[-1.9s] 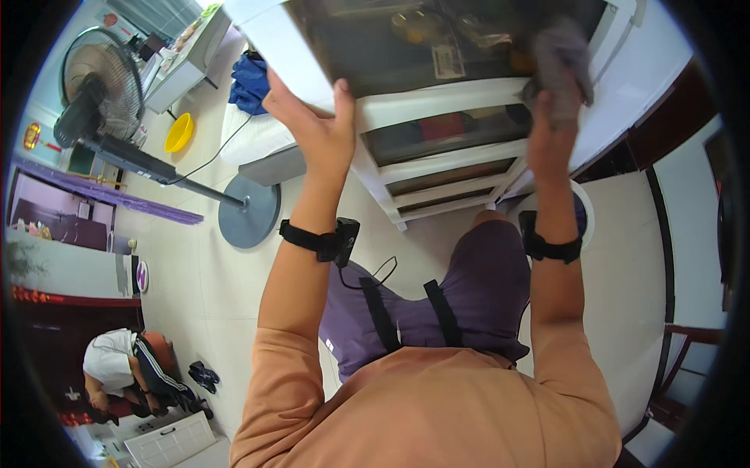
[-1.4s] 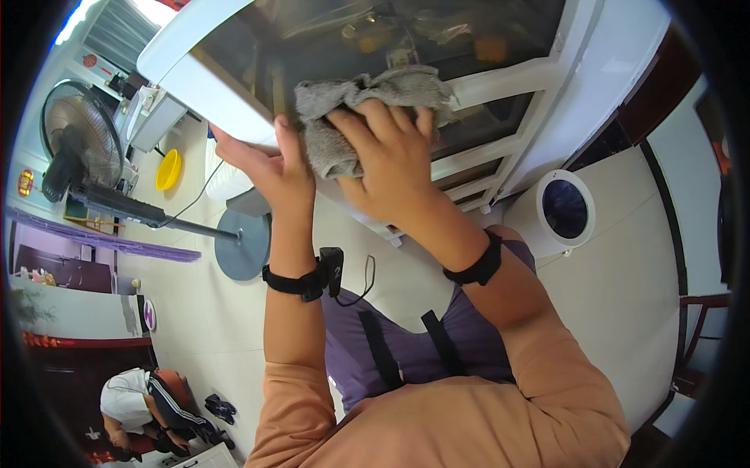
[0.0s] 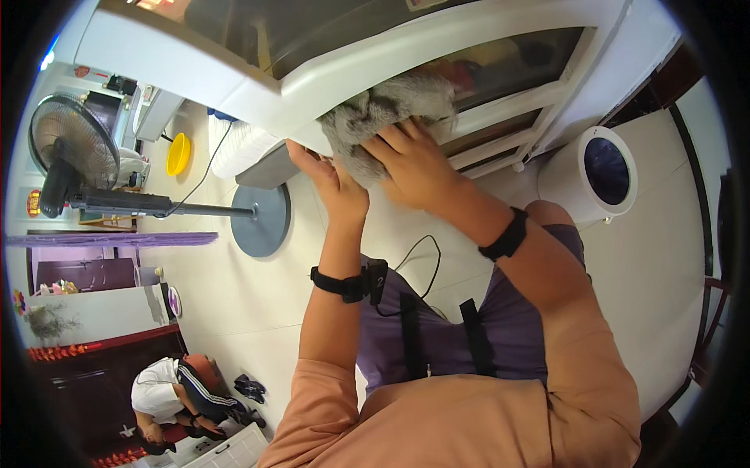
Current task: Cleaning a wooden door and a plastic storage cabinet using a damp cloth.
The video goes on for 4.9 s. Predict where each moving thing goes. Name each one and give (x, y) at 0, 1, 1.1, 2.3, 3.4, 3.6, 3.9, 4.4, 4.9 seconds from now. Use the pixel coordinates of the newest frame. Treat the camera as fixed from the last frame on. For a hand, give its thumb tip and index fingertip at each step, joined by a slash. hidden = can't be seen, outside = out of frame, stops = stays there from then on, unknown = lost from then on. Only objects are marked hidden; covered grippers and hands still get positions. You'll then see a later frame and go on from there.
gray cleaning cloth: (384, 115) (406, 139) (409, 137) (405, 167) (470, 158) (500, 147) (464, 163) (456, 163) (521, 185)
left hand: (347, 139)/(292, 119) (336, 140)/(280, 124) (337, 140)/(280, 124) (341, 140)/(274, 136) (338, 140)/(268, 142) (339, 137)/(269, 138) (336, 138)/(263, 141) (342, 139)/(261, 148) (363, 142)/(290, 144)
right hand: (375, 170)/(358, 138) (417, 179)/(393, 143) (425, 178)/(401, 144) (420, 176)/(396, 171) (490, 177)/(483, 165) (512, 174)/(501, 156) (469, 190)/(451, 173) (470, 189)/(451, 173) (543, 173)/(541, 170)

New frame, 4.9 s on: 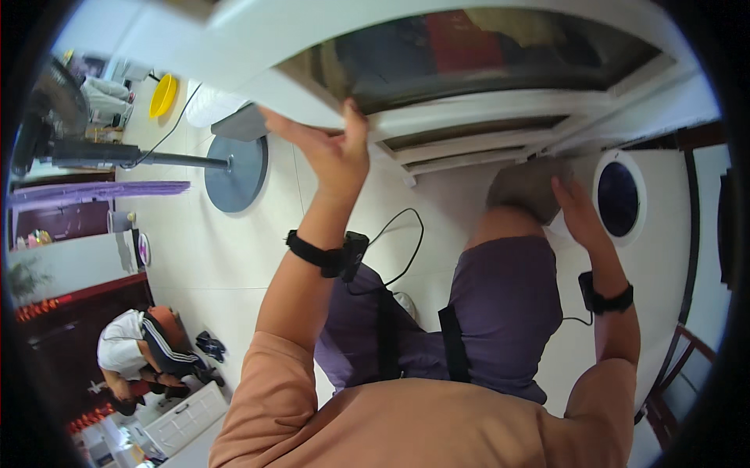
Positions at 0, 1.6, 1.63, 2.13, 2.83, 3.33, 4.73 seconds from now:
gray cleaning cloth: (527, 187) hidden hidden hidden outside hidden outside

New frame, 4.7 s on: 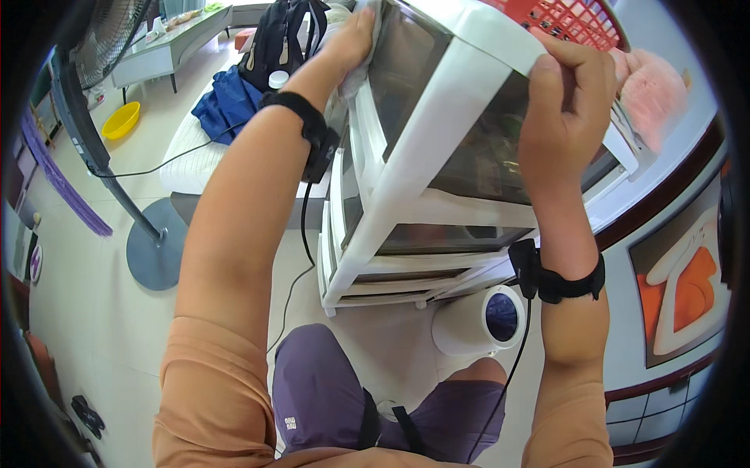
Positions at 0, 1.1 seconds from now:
gray cleaning cloth: (357, 58) (380, 174)
left hand: (366, 9)/(371, 15) (398, 228)/(409, 191)
right hand: (538, 58)/(534, 45) (562, 57)/(555, 40)

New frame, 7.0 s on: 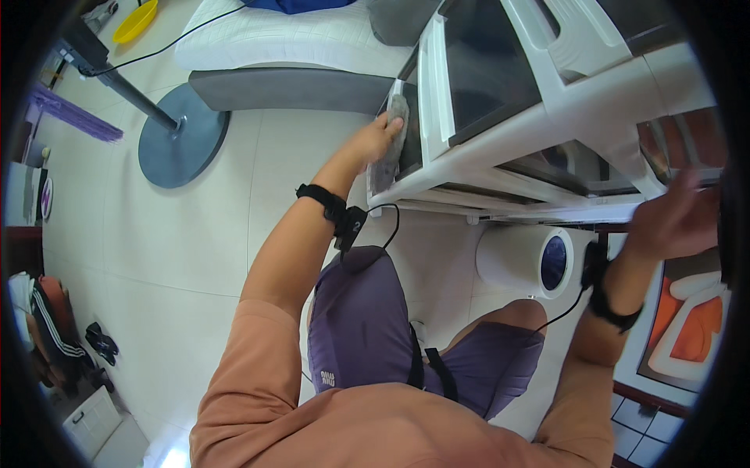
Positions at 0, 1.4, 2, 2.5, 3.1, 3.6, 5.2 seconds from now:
gray cleaning cloth: (390, 143) (380, 166) (386, 181) (350, 182) (384, 129) (375, 182) hidden
left hand: (400, 117)/(399, 115) (390, 132)/(386, 138) (393, 208)/(417, 205) (344, 185)/(352, 176) (392, 95)/(393, 88) (379, 156)/(377, 145) (288, 220)/(287, 229)

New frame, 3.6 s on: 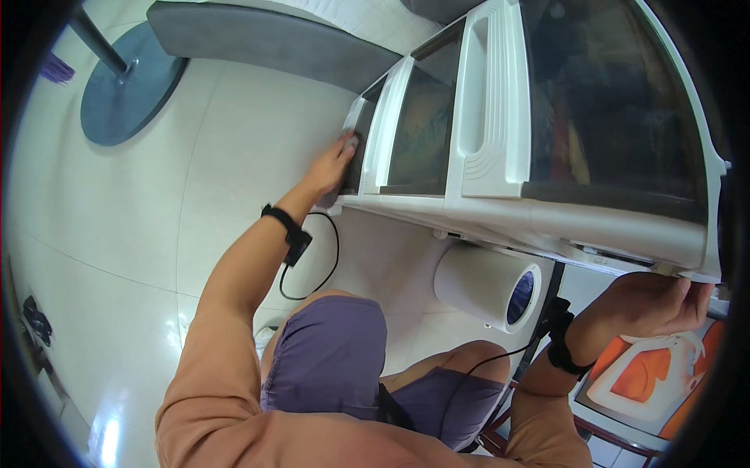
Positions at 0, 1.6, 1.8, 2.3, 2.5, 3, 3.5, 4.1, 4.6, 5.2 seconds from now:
gray cleaning cloth: (340, 173) hidden hidden hidden hidden outside outside outside hidden hidden
left hand: (352, 144)/(352, 129) (223, 216)/(222, 223) (393, 410)/(374, 383) unknown
right hand: (683, 286)/(703, 278) (559, 286)/(626, 232) (551, 330)/(560, 264) unknown

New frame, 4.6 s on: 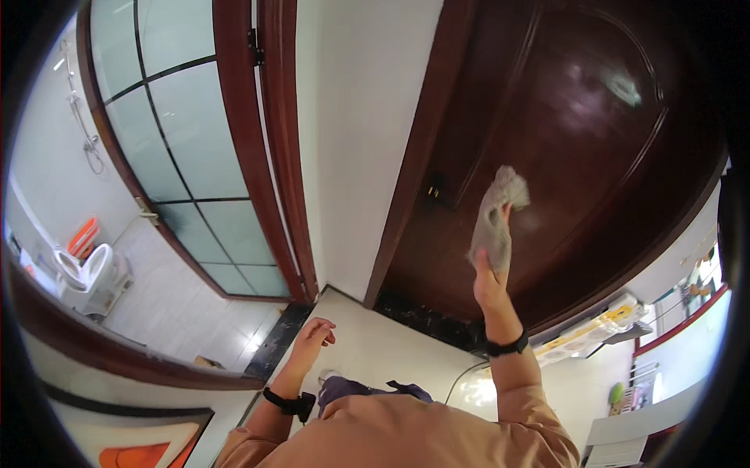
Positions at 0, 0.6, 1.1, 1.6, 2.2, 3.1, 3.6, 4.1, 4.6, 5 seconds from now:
gray cleaning cloth: (497, 220) (451, 91) outside hidden hidden (700, 171) (671, 242) (594, 306) (541, 319) (566, 308)
left hand: (328, 324)/(334, 326) (359, 244)/(359, 243) (445, 150)/(447, 129) (454, 171)/(455, 149) (436, 149)/(441, 135) (529, 215)/(540, 198) (536, 230)/(544, 218) (492, 251)/(500, 239) (514, 308)/(521, 293) (516, 324)/(521, 309)
right hand: (476, 244)/(492, 212) (445, 121)/(433, 90) outside unknown

